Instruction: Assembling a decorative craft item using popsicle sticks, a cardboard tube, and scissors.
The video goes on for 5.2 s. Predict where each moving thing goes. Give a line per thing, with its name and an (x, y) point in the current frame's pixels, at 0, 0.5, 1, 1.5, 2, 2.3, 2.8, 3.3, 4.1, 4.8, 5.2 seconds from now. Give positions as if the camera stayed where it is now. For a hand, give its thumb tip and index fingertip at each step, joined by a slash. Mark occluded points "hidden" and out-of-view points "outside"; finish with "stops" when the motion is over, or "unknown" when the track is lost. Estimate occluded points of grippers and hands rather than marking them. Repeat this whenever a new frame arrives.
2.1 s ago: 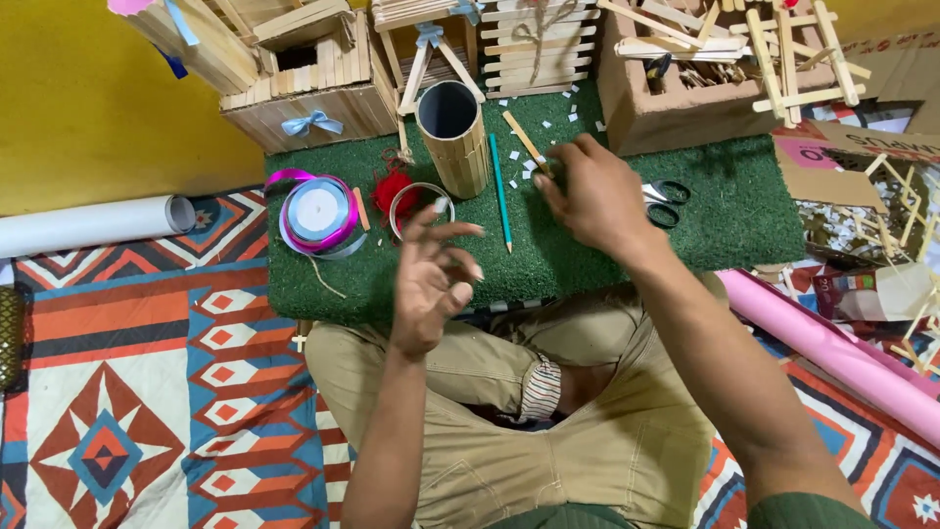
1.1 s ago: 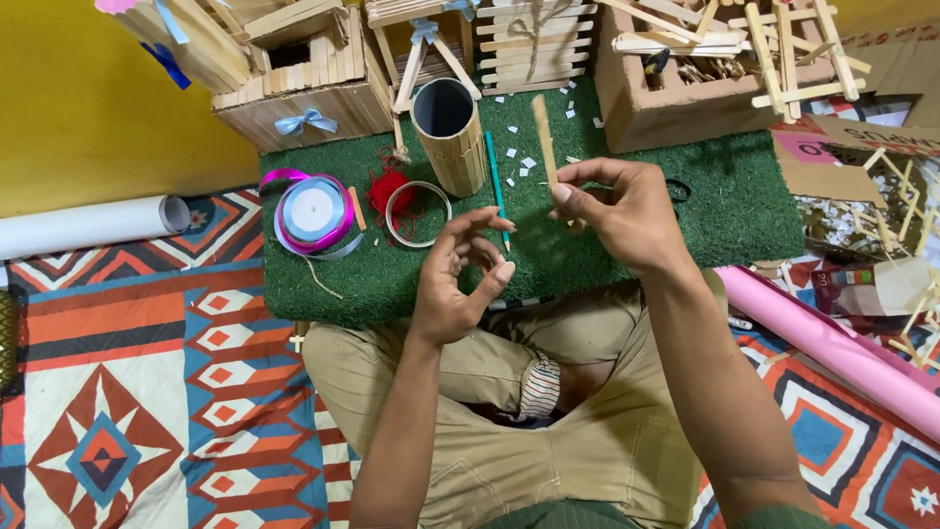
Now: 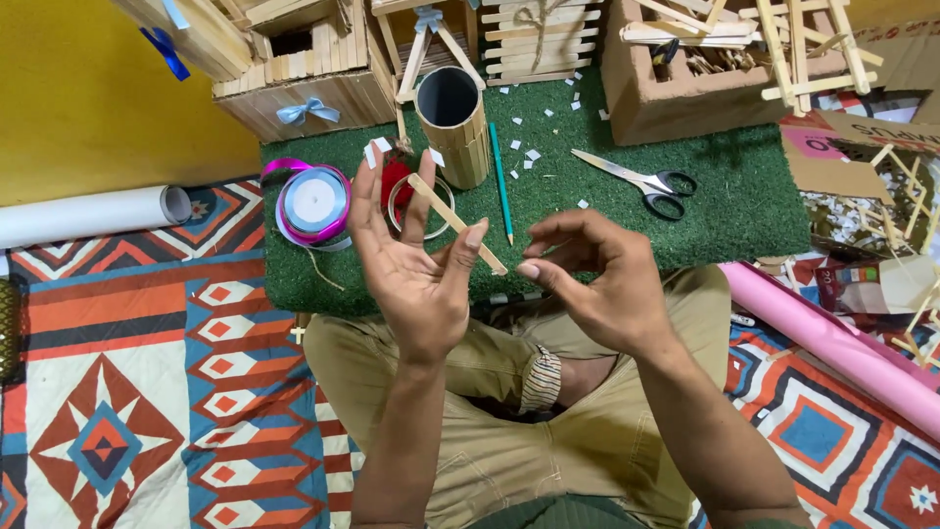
wooden popsicle stick: (457, 223) (449, 224) (485, 242) (506, 269) (521, 252) (514, 259) (509, 266) (504, 272) (501, 277) (494, 282) (499, 270)
left hand: (479, 231)/(373, 167) (478, 231)/(363, 190) (507, 255)/(415, 177) (518, 269)/(439, 184) (471, 248)/(417, 185) (479, 246)/(420, 186) (488, 240)/(418, 186) (485, 243)/(410, 192) (479, 240)/(398, 193) (477, 255)/(397, 189) (478, 254)/(415, 186)
right hand: (525, 272)/(535, 236) (499, 274)/(502, 259) (521, 255)/(519, 234) (507, 269)/(510, 269) (524, 248)/(517, 243) (518, 261)/(511, 253) (515, 266)/(506, 255) (506, 272)/(499, 261) (500, 273)/(492, 270) (502, 282)/(492, 279) (510, 273)/(502, 271)

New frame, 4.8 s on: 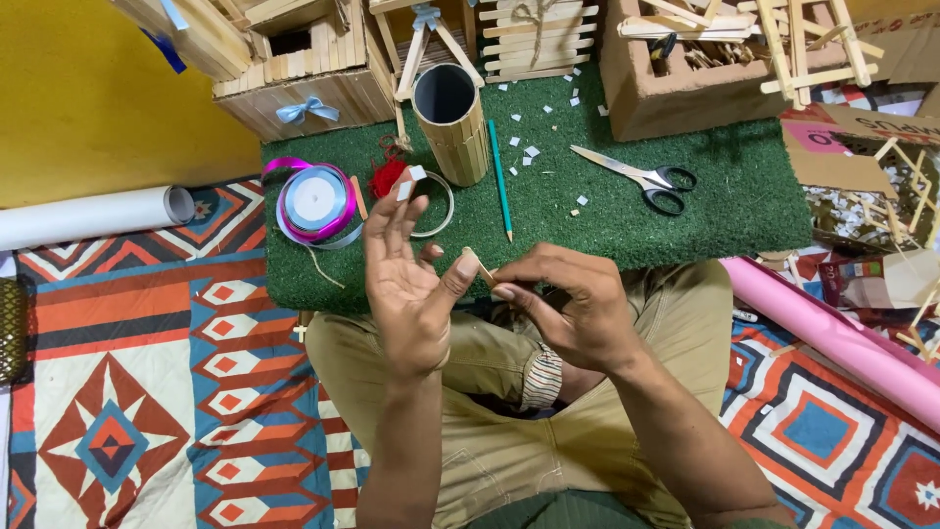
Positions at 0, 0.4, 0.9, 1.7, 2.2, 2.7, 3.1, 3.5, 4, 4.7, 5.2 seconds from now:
wooden popsicle stick: (493, 284) (498, 272) (505, 269) (493, 259) (470, 243) (495, 241) (499, 246) (503, 245) (505, 246) (490, 245) (491, 247)
left hand: (476, 257)/(396, 191) (477, 256)/(414, 188) (510, 268)/(454, 201) (493, 239)/(417, 186) (479, 241)/(392, 203) (495, 248)/(415, 203) (493, 255)/(421, 209) (500, 256)/(427, 211) (508, 257)/(433, 213) (481, 253)/(389, 218) (486, 255)/(395, 198)
right hand: (501, 284)/(491, 281) (509, 275)/(501, 272) (519, 272)/(521, 262) (534, 251)/(536, 249) (524, 266)/(524, 265) (514, 255)/(514, 254) (514, 251)/(511, 252) (517, 251)/(517, 254) (518, 249)/(521, 254) (529, 241)/(530, 262) (514, 276)/(515, 248)

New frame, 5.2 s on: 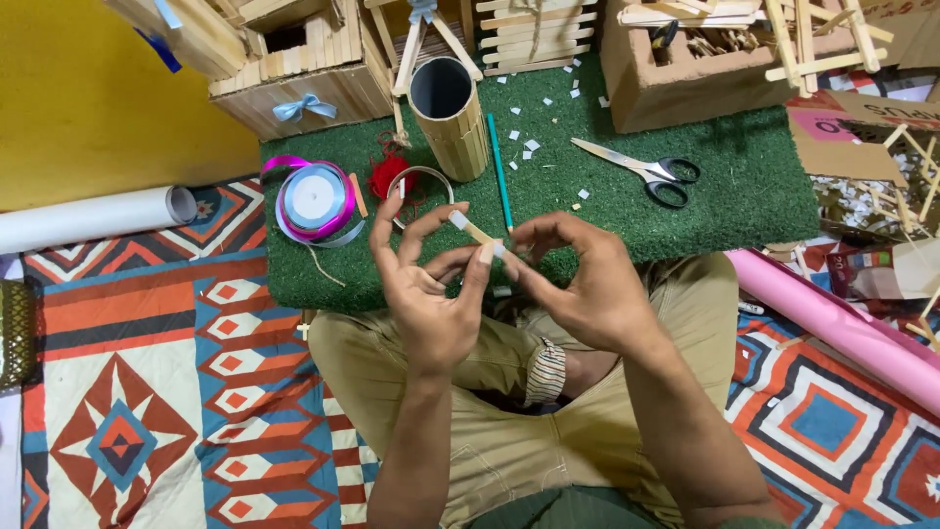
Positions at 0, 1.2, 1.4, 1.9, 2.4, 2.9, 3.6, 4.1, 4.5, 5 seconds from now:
wooden popsicle stick: (488, 241) (496, 236) (495, 232) (499, 230) (497, 232) (506, 237) (500, 246) (471, 246) (476, 260) (470, 287)
left hand: (482, 249)/(389, 194) (493, 240)/(437, 179) (492, 239)/(438, 180) (495, 238)/(445, 179) (494, 238)/(442, 179) (502, 243)/(456, 183) (500, 252)/(452, 194) (471, 255)/(402, 226) (481, 267)/(415, 242) (502, 273)/(446, 231)
right hand: (511, 271)/(512, 242) (535, 280)/(530, 273) (532, 285)/(518, 284) (524, 285)/(510, 277) (518, 290)/(515, 283) (522, 288)/(530, 249) (512, 289)/(513, 279) (512, 271)/(514, 263) (525, 255)/(517, 262) (522, 280)/(522, 275)

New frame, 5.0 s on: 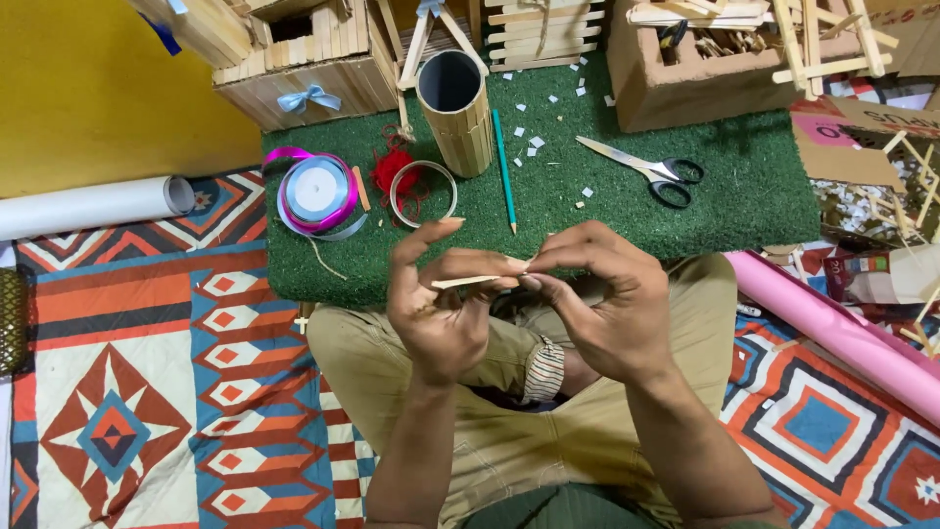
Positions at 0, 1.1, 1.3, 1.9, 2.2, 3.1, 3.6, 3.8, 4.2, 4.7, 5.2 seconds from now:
wooden popsicle stick: (476, 279) (499, 280) (499, 272) (474, 242) (495, 251) (498, 271) (499, 268) (499, 268) (504, 268) stops
left hand: (509, 266)/(453, 222) (526, 284)/(463, 214) (530, 283)/(460, 212) (494, 255)/(461, 203) (503, 269)/(505, 248) (502, 280)/(493, 272) (503, 276)/(497, 269) (498, 273)/(495, 268) (501, 270)/(501, 269) (506, 277)/(502, 278) (512, 281)/(506, 283)
right hand: (528, 274)/(528, 269) (531, 287)/(541, 290) (533, 277)/(542, 283) (568, 294)/(554, 273) (528, 281)/(542, 258) (522, 299)/(521, 282) (515, 298)/(525, 281) (514, 294)/(524, 288) (522, 289)/(528, 283) (521, 285)/(530, 282) (524, 287)/(530, 290)

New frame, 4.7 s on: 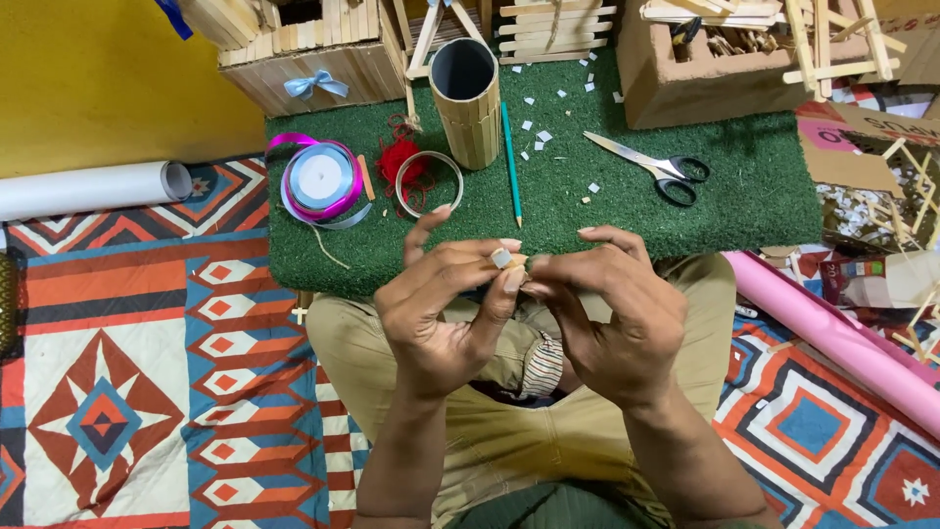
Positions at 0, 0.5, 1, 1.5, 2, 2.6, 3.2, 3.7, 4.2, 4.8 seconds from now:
wooden popsicle stick: (515, 266) (519, 265) (521, 265) (518, 262) (524, 271) (541, 261) (552, 270) (563, 279) (557, 280) (560, 287)
left hand: (517, 271)/(514, 273) (523, 276)/(517, 278) (523, 276)/(517, 278) (518, 269)/(515, 269) (518, 267)/(518, 260) (549, 279)/(546, 264) (559, 271)/(556, 259) (560, 283)/(557, 284) (559, 285)/(552, 290) (556, 285)/(553, 292)
right hand: (530, 281)/(541, 278) (533, 282)/(541, 286) (537, 278)/(542, 282) (544, 274)/(544, 277) (595, 267)/(588, 232) (531, 285)/(557, 255) (538, 284)/(563, 223) (561, 291)/(582, 277) (557, 289)/(582, 288) (559, 297)/(582, 292)

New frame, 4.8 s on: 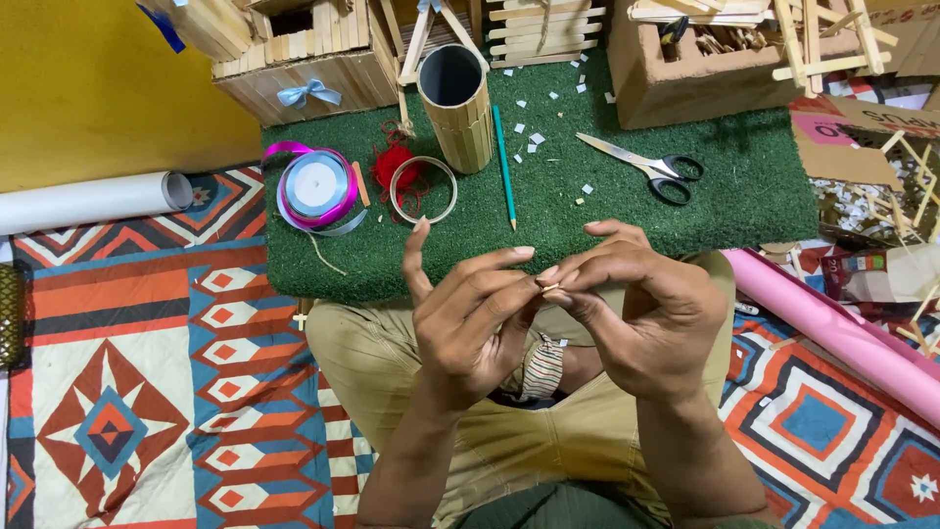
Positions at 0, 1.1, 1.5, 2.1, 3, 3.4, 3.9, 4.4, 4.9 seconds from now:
wooden popsicle stick: (549, 288) (487, 245) (484, 240) (522, 269) (598, 255) (555, 91) (471, 67) (469, 83) (464, 85)
left hand: (546, 287)/(543, 294) (455, 236)/(447, 225) (458, 231)/(451, 227) (480, 239)/(485, 244) (510, 174)/(409, 110) (500, 120)/(406, 48) (447, 123)/(446, 54) (456, 141)/(444, 48) (472, 138)/(446, 51)
right hand: (549, 298)/(570, 292) (528, 289)/(541, 240) (520, 277)/(534, 234) (516, 255)/(516, 246) (558, 235)/(573, 235) (542, 117)/(547, 108) (470, 94)/(477, 92) stops

